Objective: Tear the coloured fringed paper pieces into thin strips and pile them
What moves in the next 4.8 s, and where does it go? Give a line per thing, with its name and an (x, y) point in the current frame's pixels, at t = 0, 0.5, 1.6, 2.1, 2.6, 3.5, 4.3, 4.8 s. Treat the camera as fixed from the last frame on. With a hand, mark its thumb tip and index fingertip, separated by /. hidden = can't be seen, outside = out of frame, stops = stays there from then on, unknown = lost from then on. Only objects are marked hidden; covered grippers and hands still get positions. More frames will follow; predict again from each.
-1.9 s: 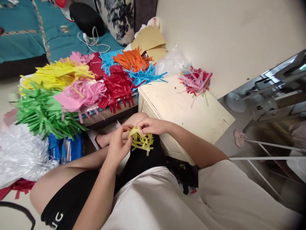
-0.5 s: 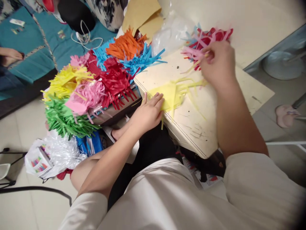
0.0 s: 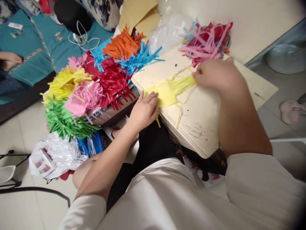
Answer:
left hand: (155, 107)/(161, 102) (151, 105)/(157, 99) (154, 103)/(156, 100) (156, 108)/(163, 101) (145, 92)/(144, 97) (161, 103)/(154, 88) (159, 103)/(151, 105) (156, 99)/(151, 98)
right hand: (190, 75)/(199, 77) (164, 102)/(164, 93) unknown

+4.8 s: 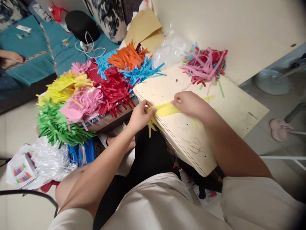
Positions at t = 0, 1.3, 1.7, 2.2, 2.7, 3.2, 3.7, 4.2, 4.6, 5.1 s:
left hand: (156, 110)/(151, 109) (153, 109)/(152, 104) (172, 126)/(169, 110) (157, 120)/(167, 112) (156, 114)/(160, 115) (155, 111)/(157, 115) (152, 109)/(151, 113) (151, 108)/(149, 113) (153, 112)/(151, 114) (152, 111)/(150, 117)
right hand: (173, 102)/(177, 106) (176, 102)/(176, 106) (178, 98)/(177, 97) (174, 114)/(175, 114) (171, 115)/(172, 112) (176, 110)/(177, 113) (172, 106)/(178, 111) (171, 107)/(175, 107) (174, 109)/(175, 110) (175, 107)/(178, 110)

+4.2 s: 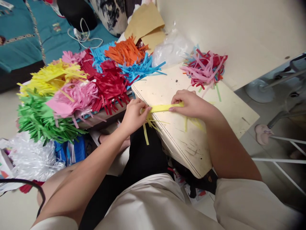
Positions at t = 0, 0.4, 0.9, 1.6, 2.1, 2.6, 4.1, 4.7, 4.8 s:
left hand: (149, 107)/(147, 112) (152, 111)/(149, 113) (150, 110)/(147, 116) (152, 110)/(148, 114) (151, 112)/(154, 114) (155, 116)/(156, 118) (153, 115)/(157, 116) (156, 111)/(153, 114) (155, 109)/(152, 113)
right hand: (170, 107)/(174, 108) (173, 110)/(174, 111) (173, 108)/(177, 111) (174, 107)/(177, 112) (173, 111)/(174, 111) (173, 112)/(174, 117) (176, 115)/(176, 119) (174, 110)/(176, 116) (175, 109)/(176, 115)

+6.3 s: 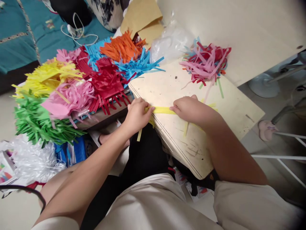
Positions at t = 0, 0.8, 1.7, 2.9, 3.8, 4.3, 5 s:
left hand: (151, 108)/(148, 113) (151, 108)/(145, 115) (150, 107)/(144, 108) (149, 116)/(158, 112) (150, 108)/(153, 110) (150, 108)/(150, 111) (147, 106)/(144, 112)
right hand: (173, 106)/(177, 113) (173, 105)/(176, 112) (171, 106)/(175, 112) (168, 112)/(169, 113) (170, 108)/(168, 112) (175, 107)/(175, 112) (173, 106)/(175, 110)

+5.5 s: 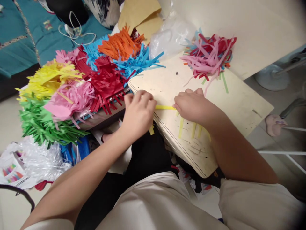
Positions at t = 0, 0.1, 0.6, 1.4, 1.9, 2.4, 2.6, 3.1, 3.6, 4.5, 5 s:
yellow fringed paper piece: (164, 108) (171, 108) (170, 108) (162, 107) (162, 107) (161, 107) (162, 107) stops
left hand: (152, 109)/(158, 106) (163, 117)/(168, 108) (168, 124)/(170, 109) (149, 109)/(155, 111) (153, 106)/(153, 111) (153, 106)/(154, 108) (152, 106)/(153, 108) (152, 105)/(149, 107) (152, 106)/(147, 107) (152, 107)/(158, 107) (151, 108)/(162, 110)
right hand: (173, 103)/(176, 107) (173, 102)/(176, 106) (175, 99)/(172, 101) (170, 107)/(171, 109) (169, 107)/(170, 107) (171, 106)/(170, 108) (173, 105)/(171, 108) (175, 104)/(173, 108) (170, 101)/(172, 104) (168, 101)/(170, 100) (168, 104)/(164, 108)

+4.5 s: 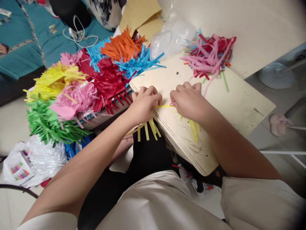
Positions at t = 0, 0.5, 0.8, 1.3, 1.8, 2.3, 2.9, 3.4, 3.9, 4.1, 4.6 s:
yellow fringed paper piece: (164, 107) (164, 107) (162, 107) (160, 107) (164, 106) (168, 105) (156, 135) (113, 155) (121, 150) (121, 151) (122, 145)
left hand: (153, 106)/(158, 106) (152, 107)/(163, 109) (149, 113)/(162, 108) (149, 114)/(155, 107) (153, 109)/(154, 109) (160, 103)/(159, 108) (157, 139)/(154, 138) (106, 139)/(116, 131) (112, 131)/(122, 127) (114, 133)/(123, 130) (103, 133)/(108, 131)
right hand: (168, 100)/(171, 99) (168, 103)/(165, 107) (168, 110)/(168, 113) (172, 107)/(174, 114) (177, 107)/(179, 113) (168, 105)/(173, 108) (159, 137)/(166, 139) (102, 142)/(119, 133) (109, 136)/(120, 126) (109, 139)/(122, 127) (117, 135)/(126, 126)

